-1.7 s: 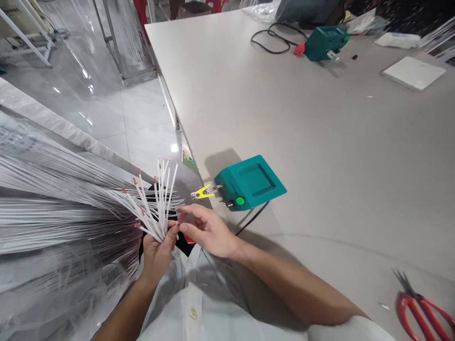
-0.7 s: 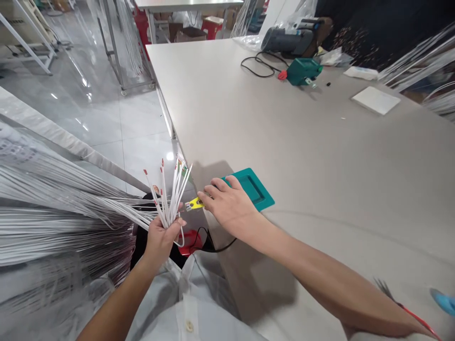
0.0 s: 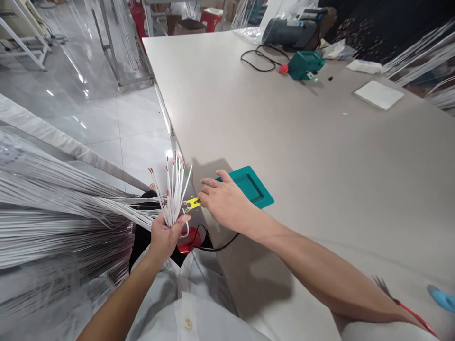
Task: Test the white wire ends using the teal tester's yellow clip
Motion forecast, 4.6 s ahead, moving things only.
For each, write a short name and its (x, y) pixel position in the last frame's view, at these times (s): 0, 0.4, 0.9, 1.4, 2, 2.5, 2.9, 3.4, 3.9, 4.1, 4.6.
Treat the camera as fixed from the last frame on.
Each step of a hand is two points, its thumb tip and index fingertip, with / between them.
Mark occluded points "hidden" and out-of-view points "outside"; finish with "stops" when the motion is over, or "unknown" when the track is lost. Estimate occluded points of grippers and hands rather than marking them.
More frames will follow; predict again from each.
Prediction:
bundle of white wires with red tips: (171, 201) (171, 202) (158, 208) (156, 216) (146, 219) (132, 219) (127, 219) (136, 219) (151, 223) (150, 225) (141, 225)
left hand: (187, 216)/(185, 214) (186, 215)/(183, 212) (176, 220)/(172, 222) (177, 231)/(172, 234) (159, 232)/(162, 232) (144, 225)/(150, 232) (150, 228)/(150, 224) (159, 230)/(160, 229) (168, 233)/(167, 233) (170, 234)/(167, 233) (163, 233)/(163, 236)
right hand: (206, 197)/(206, 203) (201, 209)/(193, 188) (188, 216)/(186, 201) (171, 222)/(169, 227) (172, 224)/(167, 226) (171, 221)/(172, 228) (166, 242)/(166, 248) (167, 236)/(161, 234) (166, 231)/(167, 231) (171, 226)/(167, 231) (173, 225)/(168, 226)

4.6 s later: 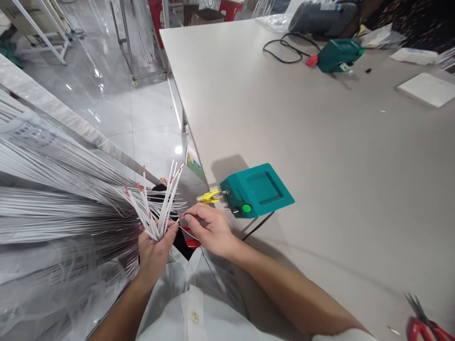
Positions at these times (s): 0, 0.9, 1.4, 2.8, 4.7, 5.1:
bundle of white wires with red tips: (156, 214) (154, 214) (162, 219) (170, 214) hidden (165, 213)
right hand: (188, 216)/(182, 218) (181, 224)/(174, 226) (187, 224)/(184, 228) (187, 229)/(188, 233) unknown

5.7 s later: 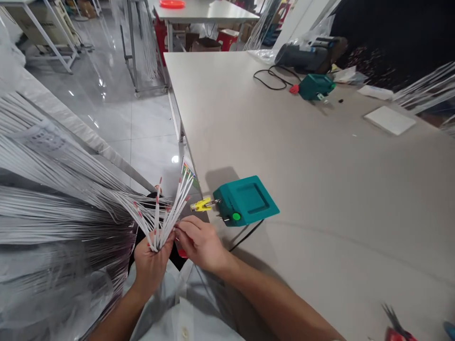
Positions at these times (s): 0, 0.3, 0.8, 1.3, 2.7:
bundle of white wires with red tips: (161, 224) (164, 221) (160, 219) (158, 206) (176, 199)
left hand: (176, 233)/(174, 231) (178, 234)/(178, 231) (178, 231)/(175, 232) (176, 219)/(176, 208) (192, 215)/(189, 203)
right hand: (179, 232)/(174, 229) (182, 229)/(182, 236) (180, 229)/(177, 229) (202, 211)/(198, 198) (207, 212)/(200, 192)

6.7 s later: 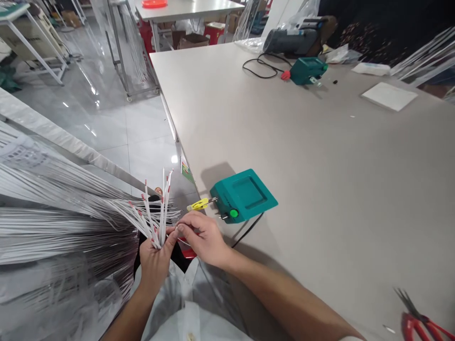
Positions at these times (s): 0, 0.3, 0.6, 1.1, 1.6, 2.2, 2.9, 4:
left hand: (180, 232)/(179, 230) (175, 233)/(176, 235) (176, 233)/(177, 233) (173, 233)/(172, 238) (175, 230)/(173, 233) (181, 229)/(182, 236) (180, 230)/(179, 231) (176, 232)/(176, 234)
right hand: (181, 223)/(177, 230) (181, 224)/(179, 232) (186, 220)/(179, 213) (177, 232)/(175, 236) (178, 229)/(173, 228) (184, 227)/(182, 230) (181, 226)/(178, 224) (183, 223)/(180, 230)

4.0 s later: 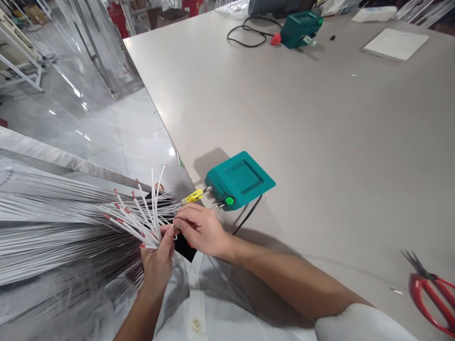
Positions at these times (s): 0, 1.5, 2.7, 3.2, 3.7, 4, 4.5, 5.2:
bundle of white wires with red tips: (147, 224) (149, 223) (161, 229) (150, 212) (163, 203) (166, 201) (167, 202) (156, 210)
yellow tester clip: (194, 196) (194, 196) (194, 196) (189, 200) (190, 200) (191, 200) (192, 201) (185, 203)
left hand: (172, 229)/(174, 231) (170, 227)/(171, 227) (178, 237)/(177, 242) (171, 220)/(168, 207) (182, 212)/(178, 199) (186, 211)/(181, 198) (187, 213)/(181, 200) (177, 219)/(174, 207)
right hand: (176, 220)/(175, 227) (177, 225)/(172, 216) (180, 233)/(179, 236) (201, 203)/(192, 194) (199, 193)/(196, 192) (201, 192)/(201, 196) (200, 201)/(189, 186) (187, 214)/(181, 202)

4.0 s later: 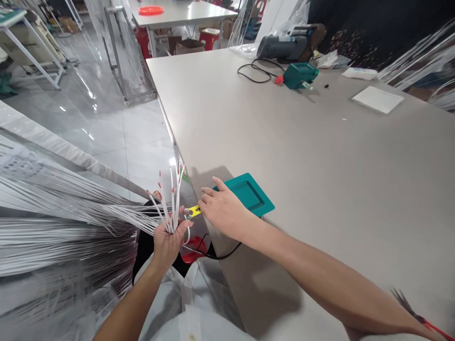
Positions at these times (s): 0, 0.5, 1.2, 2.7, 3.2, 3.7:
bundle of white wires with red tips: (171, 209) (171, 211) (160, 217) (145, 239) (141, 229) (146, 233)
left hand: (189, 221)/(184, 209) (189, 223)/(184, 210) (180, 228)/(177, 216) (160, 245)/(168, 246) (164, 233)/(165, 228) (172, 237)/(171, 236)
right hand: (205, 205)/(204, 209) (203, 213)/(194, 198) (192, 224)/(187, 212) (181, 221)/(177, 229) (171, 252)/(169, 260) (182, 230)/(174, 231)

